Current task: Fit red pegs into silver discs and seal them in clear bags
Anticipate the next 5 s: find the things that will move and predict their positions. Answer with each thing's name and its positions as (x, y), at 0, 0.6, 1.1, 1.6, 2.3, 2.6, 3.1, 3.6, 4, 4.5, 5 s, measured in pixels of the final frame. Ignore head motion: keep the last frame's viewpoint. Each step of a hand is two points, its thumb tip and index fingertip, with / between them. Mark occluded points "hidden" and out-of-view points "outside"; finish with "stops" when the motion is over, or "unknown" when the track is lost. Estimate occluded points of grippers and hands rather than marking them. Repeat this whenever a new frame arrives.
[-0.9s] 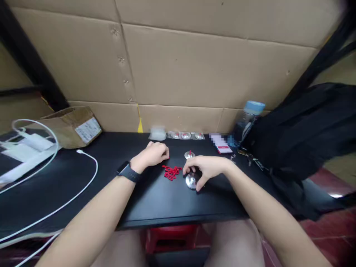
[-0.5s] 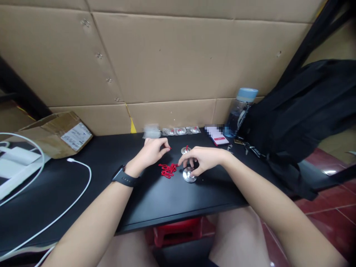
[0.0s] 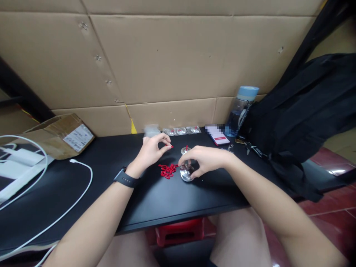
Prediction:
silver disc: (185, 150) (185, 150) (185, 150) (185, 149) (184, 149) (179, 147) (179, 147) (184, 142) (188, 135) (193, 138) (192, 148)
silver disc: (187, 166) (176, 145) (177, 147) (175, 150) (176, 147) (177, 146) (178, 147) (182, 142) (186, 135) (191, 138) (190, 148)
small clear bag: hidden hidden hidden hidden hidden hidden hidden (151, 131) (155, 132) (180, 142) (178, 142)
red peg: (187, 148) (187, 148) hidden hidden hidden hidden (183, 145) (188, 141) (192, 135) (195, 138) (192, 146)
red peg: (171, 146) (173, 145) (176, 146) (175, 146) (174, 147) (175, 147) (177, 146) (179, 146) (184, 139) (188, 141) hidden
left hand: (173, 147)/(169, 144) (178, 146)/(170, 139) (175, 142)/(169, 138) (180, 153)/(180, 148) (174, 146)/(174, 147) (176, 145)/(176, 147) (178, 149)/(178, 151) (160, 144)/(159, 138) (156, 136)/(156, 125) (181, 154)/(180, 154) (181, 157)/(184, 152)
right hand: (192, 178)/(179, 169) (175, 155)/(175, 138) (179, 145)/(179, 150) (181, 148)/(181, 151) (182, 147)/(183, 149) (179, 144)/(181, 145) (178, 151)/(176, 143) (183, 149)/(183, 139) (187, 143)/(188, 134) (190, 145)/(190, 139) (190, 156)/(191, 151)

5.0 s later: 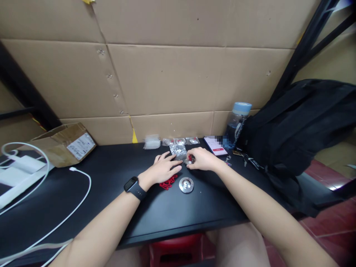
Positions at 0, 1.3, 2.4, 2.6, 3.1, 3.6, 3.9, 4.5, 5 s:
silver disc: (190, 159) (186, 158) hidden hidden (179, 153) (176, 152) (175, 152) stops
left hand: (181, 167)/(183, 162) (183, 174)/(184, 166) (183, 175)/(185, 168) (181, 169)/(184, 165) (177, 163)/(179, 156) (163, 162)/(174, 157) (163, 161)/(174, 159) (161, 158)/(171, 159) (161, 159)/(169, 160)
right hand: (189, 167)/(190, 162) (186, 164)/(184, 160) (182, 154)/(183, 151) (182, 156)/(181, 152) (180, 158)/(181, 151) (189, 157)/(181, 156) (187, 155)/(181, 157) (185, 159)/(177, 157) (185, 160)/(178, 160)

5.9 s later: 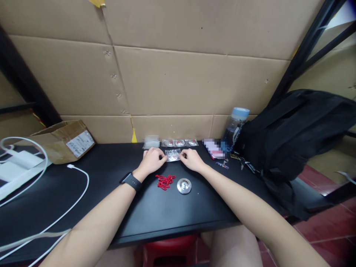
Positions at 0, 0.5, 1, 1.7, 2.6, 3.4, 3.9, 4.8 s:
silver disc: (173, 155) (174, 158) (175, 160) (188, 147) (185, 144) (188, 143) stops
silver disc: (184, 185) (184, 185) (184, 185) (184, 185) (184, 185) (184, 185) (184, 185) (190, 162)
small clear bag: (173, 155) (174, 156) (175, 160) (188, 147) (185, 144) (188, 143) stops
left hand: (167, 156)/(165, 161) (172, 160)/(173, 154) (168, 157)/(170, 148) (168, 160)/(170, 155) (167, 161)/(170, 157) (167, 159)/(169, 157) (164, 175)/(167, 175) (172, 160)/(170, 161)
right hand: (180, 156)/(181, 160) (179, 160)/(175, 154) (180, 161)/(178, 150) (194, 146)/(193, 144) (187, 152)/(187, 146) (184, 152)/(184, 146) (186, 180)/(180, 170) (192, 169)/(188, 159)

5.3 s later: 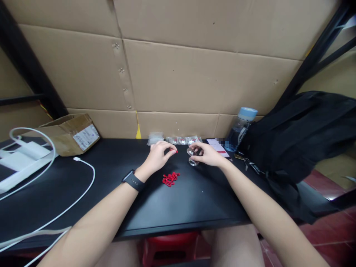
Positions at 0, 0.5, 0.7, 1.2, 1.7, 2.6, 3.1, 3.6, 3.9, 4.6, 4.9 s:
silver disc: (191, 151) (181, 151) (180, 151) (181, 151) (183, 157) (181, 164) stops
silver disc: (194, 162) (194, 162) (194, 162) hidden hidden (193, 159) (191, 154) (181, 151) (180, 151) (181, 153) (179, 158)
red peg: (176, 151) (179, 150) (180, 151) (181, 153) (182, 155) (181, 160) hidden hidden hidden hidden hidden
red peg: hidden hidden hidden hidden hidden (175, 173) (181, 165) (178, 153) (177, 152) (175, 152) (174, 153)
left hand: (175, 150)/(176, 153) (179, 151)/(180, 152) (178, 151)/(179, 152) (180, 151)/(180, 152) (185, 163)/(185, 151) (178, 180)/(177, 175) (181, 166)/(181, 166) (180, 154)/(176, 152) (179, 152)/(173, 149) (179, 151)/(176, 148) (182, 160)/(181, 148)
right hand: (192, 159)/(189, 149) (180, 158)/(182, 149) (179, 159)/(181, 150) (183, 152)/(183, 157) (186, 157)/(187, 160) (193, 165)/(191, 158) (191, 160)/(189, 152) (183, 161)/(183, 147) (181, 161)/(181, 147) (183, 153)/(185, 158) (185, 154)/(186, 157)

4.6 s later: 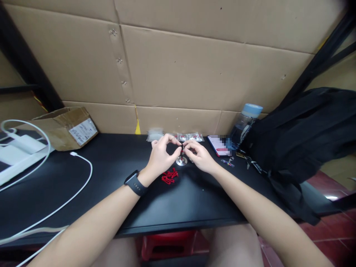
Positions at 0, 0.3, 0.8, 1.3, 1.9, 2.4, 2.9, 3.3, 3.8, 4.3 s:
silver disc: (181, 161) (182, 161) (182, 161) (180, 152) (181, 152) (185, 150) (188, 146) (188, 145) (192, 147) (186, 157)
silver disc: (182, 150) (180, 155) (177, 153) (176, 152) (180, 152) (184, 150) (186, 146) (187, 145) (191, 146) (185, 157)
small clear bag: hidden hidden hidden hidden hidden (156, 135) (156, 134) (156, 136) (180, 149) (175, 150)
small clear bag: hidden hidden hidden hidden hidden hidden hidden (157, 140) (153, 146) (153, 146)
red peg: (176, 149) (175, 150) (173, 150) (173, 151) (176, 152) (180, 151) (183, 147) (184, 146) (187, 147) hidden
left hand: (180, 148)/(176, 145) (182, 157)/(181, 144) (176, 152)/(178, 143) (174, 152)/(174, 143) (180, 153)/(176, 144) (161, 151)/(160, 146) (151, 138)/(155, 137) (152, 137)/(154, 134) (175, 159)/(173, 161) (176, 166)/(180, 160)
right hand: (184, 150)/(186, 155) (186, 151)/(186, 155) (184, 154)/(182, 150) (184, 150)/(183, 151) (182, 151)/(179, 147) (183, 156)/(182, 147) (186, 153)/(185, 144) (186, 152)/(185, 143) (191, 152)/(186, 143) (185, 165)/(184, 155)

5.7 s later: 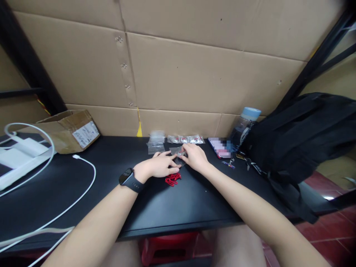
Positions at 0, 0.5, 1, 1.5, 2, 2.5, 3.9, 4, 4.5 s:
silver disc: (180, 156) (179, 152) (178, 153) (178, 152) (179, 151) (179, 151) (181, 137) stops
small clear bag: (177, 154) (178, 157) (178, 152) (176, 152) (177, 152) (179, 151) (180, 137) stops
left hand: (178, 171)/(181, 168) (168, 159)/(177, 157) (173, 153)/(171, 156) (170, 152)/(171, 147) (173, 154)/(172, 154) (172, 151)/(172, 154) (162, 152)/(163, 154) (159, 155)/(161, 154) (162, 155)/(164, 153)
right hand: (181, 156)/(183, 153) (184, 157)/(182, 158) (183, 155)/(185, 157) (180, 158)/(177, 153) (182, 155)/(180, 150) (182, 154)/(184, 145) (184, 137)/(186, 133) (184, 138)/(186, 134) (195, 165)/(192, 156)

